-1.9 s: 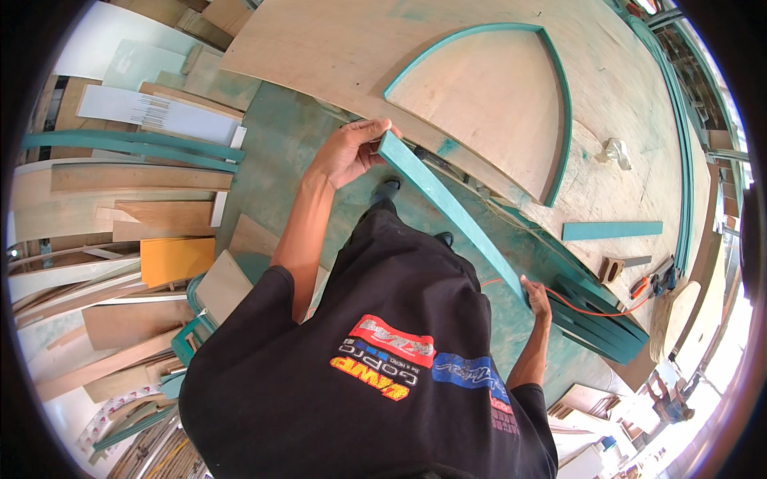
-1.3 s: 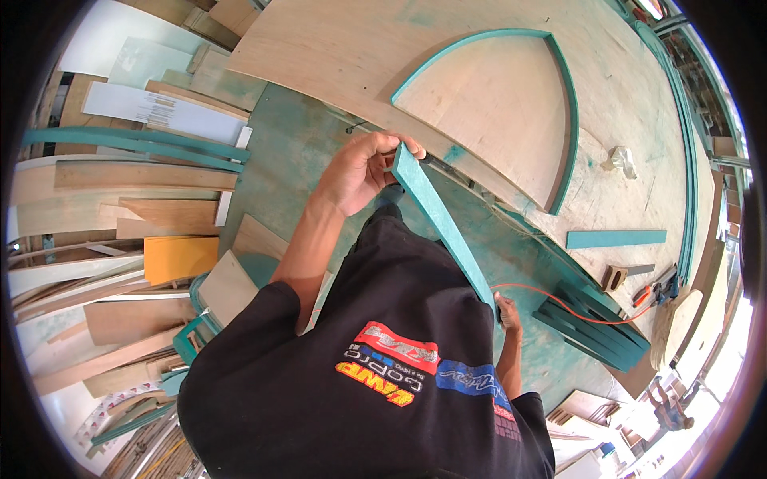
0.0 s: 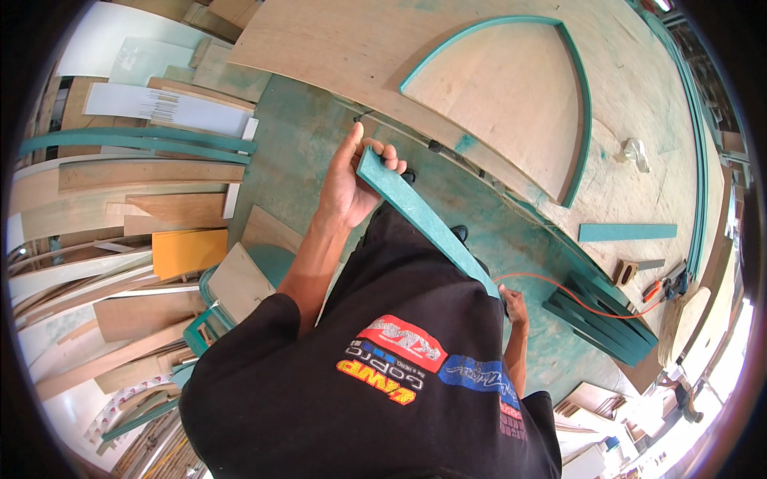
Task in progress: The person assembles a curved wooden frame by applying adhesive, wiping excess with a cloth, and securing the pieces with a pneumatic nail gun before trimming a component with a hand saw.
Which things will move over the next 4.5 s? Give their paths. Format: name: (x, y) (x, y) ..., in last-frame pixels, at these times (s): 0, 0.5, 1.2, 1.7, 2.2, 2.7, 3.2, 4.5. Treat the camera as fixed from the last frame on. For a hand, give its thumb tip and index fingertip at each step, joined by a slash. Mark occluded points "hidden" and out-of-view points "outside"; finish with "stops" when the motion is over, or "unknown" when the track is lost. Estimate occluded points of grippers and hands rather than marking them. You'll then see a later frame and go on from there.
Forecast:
long teal edging strip: (431, 224) (432, 218) (491, 179) (507, 161) (506, 159) (507, 161) (506, 159) (494, 154)
left hand: (362, 130)/(376, 150) (358, 127)/(366, 136) (388, 102)/(384, 99) (400, 86)/(397, 89) (398, 87)/(393, 89) (399, 88)/(394, 91) (399, 89)/(393, 89) (408, 103)/(406, 98)
right hand: (499, 286)/(494, 294) (493, 286)/(487, 296) (555, 250)/(563, 249) (571, 221)/(576, 218) (569, 218)/(574, 213) (558, 210)/(563, 206) (555, 209)/(562, 205) (564, 218)/(573, 222)

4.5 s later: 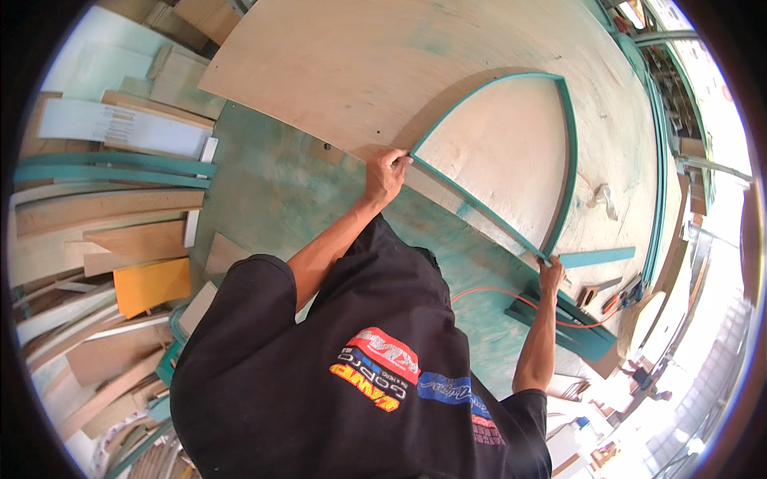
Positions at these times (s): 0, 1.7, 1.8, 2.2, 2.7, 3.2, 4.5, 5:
long teal edging strip: (485, 211) (546, 181) stops
arched plywood frame with teal rim: (509, 153) (483, 136) (482, 137) (469, 136) (486, 142) (505, 164) (506, 180) (507, 183)
white cloth: (604, 199) (604, 199) (604, 199) (604, 194) (607, 269) (508, 306) (505, 279) (501, 275)
left hand: (409, 159)/(407, 153) (381, 111)/(364, 102) (382, 111)/(364, 101) (376, 114)/(352, 99) (389, 118)/(373, 115) (418, 166)/(421, 138) (454, 142)/(450, 138) (451, 147)/(447, 142)
right hand: (537, 256)/(544, 258) (573, 208)/(581, 206) (576, 211)/(584, 209) (592, 197)/(604, 189) (620, 261)/(613, 247) (527, 312)/(520, 293) (531, 279)/(523, 266) (526, 273)/(520, 261)

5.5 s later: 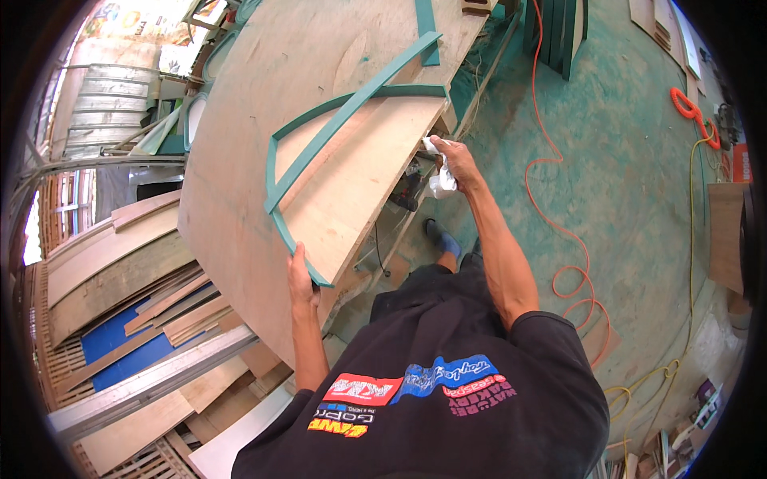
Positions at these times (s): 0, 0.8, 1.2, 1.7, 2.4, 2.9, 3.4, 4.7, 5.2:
arched plywood frame with teal rim: (345, 170) (338, 177) (337, 178) (334, 177) (340, 179) (340, 176) (340, 176) (334, 164) (329, 156)
white cloth: (441, 172) (393, 291) (393, 288) (404, 249) (428, 199) (439, 178) (450, 162) (457, 179) (463, 131)
left hand: (300, 243)/(310, 233) (308, 238)/(317, 235) (310, 237)/(322, 232) (308, 238)/(315, 231) (309, 244)/(314, 237) (310, 248)/(314, 242) (309, 250)/(312, 243) (327, 239)/(333, 239) (326, 230)/(332, 240)
right hand: (433, 136)/(425, 147) (360, 269)/(366, 282) (365, 257)/(365, 269) (385, 215)/(386, 227) (419, 164)/(417, 172) (432, 145)/(429, 152) (441, 130)/(437, 136) (460, 136)/(447, 148) (483, 117)/(471, 106)

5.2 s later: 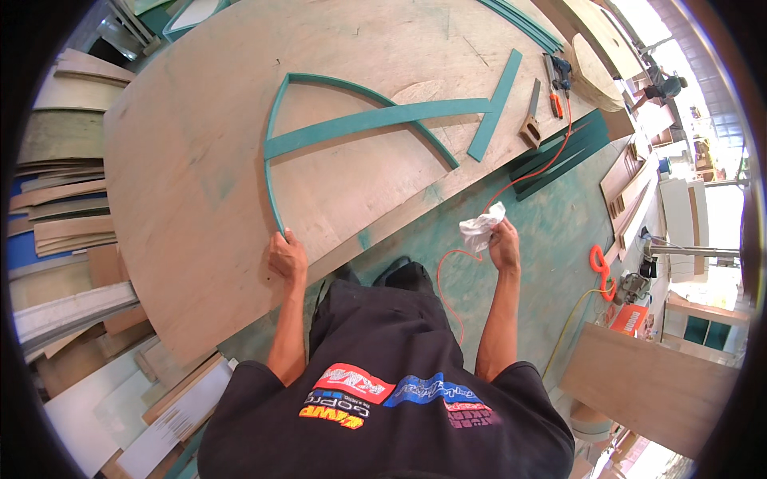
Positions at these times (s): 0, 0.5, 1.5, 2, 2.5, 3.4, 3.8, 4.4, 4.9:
long teal edging strip: (381, 117) (381, 117) (363, 122) (375, 134) (383, 225) (395, 207) (399, 204) (394, 204) (392, 200)
white cloth: (481, 228) (501, 96) (445, 60) stops
left hand: (287, 227)/(285, 240) (279, 233)/(277, 243) (279, 233)/(275, 239) (276, 223)/(272, 233) (281, 295)/(289, 280) (286, 267)/(283, 266) (288, 270)/(285, 268) (291, 265)/(290, 266) (302, 246)/(285, 261)
right hand: (493, 223)/(488, 208) (502, 95)/(506, 89) (438, 121)/(430, 97) (461, 146)/(457, 124) (464, 188)/(465, 181) (461, 177)/(458, 168) (459, 174)/(453, 166) (456, 171)/(452, 163) (454, 166)/(454, 151)

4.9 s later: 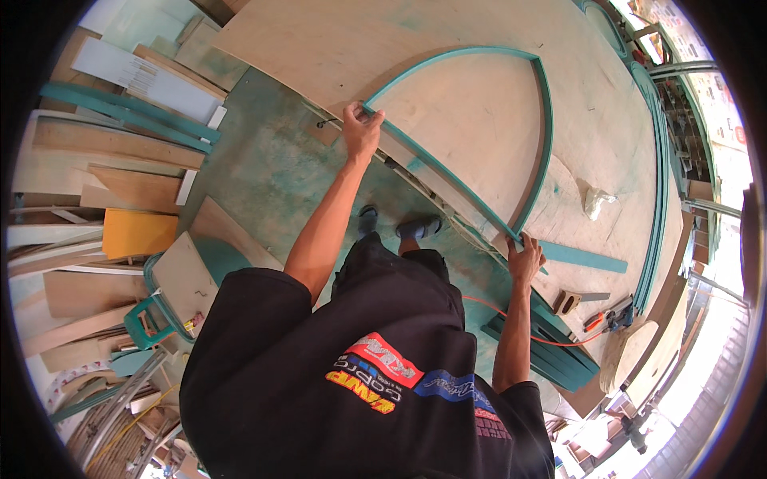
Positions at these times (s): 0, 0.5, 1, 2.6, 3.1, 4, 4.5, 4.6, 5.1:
long teal edging strip: (458, 186) (466, 188) (468, 194) (501, 234) (512, 228) (530, 219) stops
arched plywood frame with teal rim: (477, 129) (477, 129) (477, 129) (477, 129) (477, 129) (516, 138) (519, 140) (519, 140) (525, 143)
blue pneumatic nail gun: (621, 315) (621, 315) (621, 315) (618, 331) (598, 361) (544, 283) stops
left hand: (383, 110)/(360, 101) (421, 135)/(392, 128) (436, 181)/(449, 156) (462, 196)/(478, 190) (475, 199)/(488, 194) (505, 202)/(509, 197) stops
right hand: (509, 238)/(522, 234) (509, 238)/(522, 232) (502, 237)/(513, 233) (627, 337)/(622, 344) (582, 374)/(580, 367) (525, 278)/(519, 261) stops

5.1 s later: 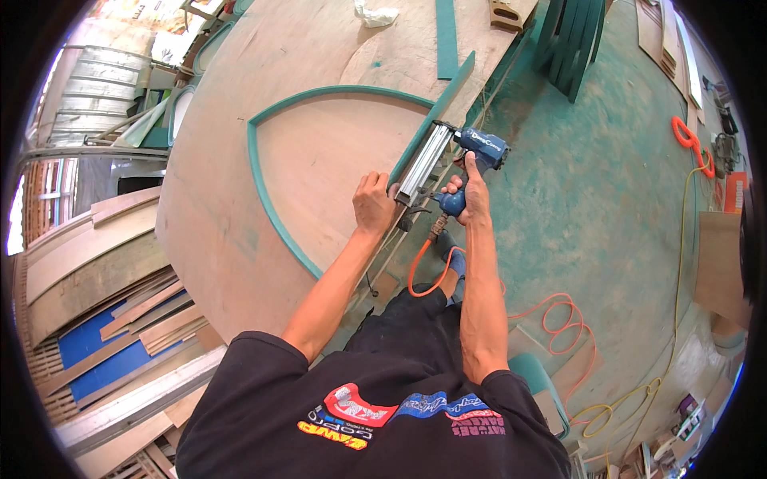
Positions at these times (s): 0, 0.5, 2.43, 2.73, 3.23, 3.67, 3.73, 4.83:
long teal edging strip: (406, 154) (399, 167) (411, 174) (411, 174) (411, 174) (410, 181) (409, 183) (403, 193)
arched plywood frame with teal rim: (334, 165) (330, 166) (324, 174) (330, 175) (338, 172) (339, 171) (338, 173) (329, 191)
blue pneumatic nail gun: (455, 165) (462, 215) (381, 308) (383, 302) (384, 304) (383, 304) (382, 304) (386, 298)
left hand: (394, 186)/(387, 183) (377, 209)/(373, 195) (343, 263)/(338, 248) (347, 261)/(342, 251) (379, 231)/(365, 222) (386, 223)/(382, 209) (385, 224)/(381, 208) (421, 197)/(396, 155)
right hand: (472, 152)/(457, 160) (492, 207)/(467, 203) (395, 301)/(381, 298) (401, 293)/(383, 292) (396, 295)/(384, 294) (393, 295)/(383, 293) (393, 295)/(382, 294) (398, 290)/(388, 291)

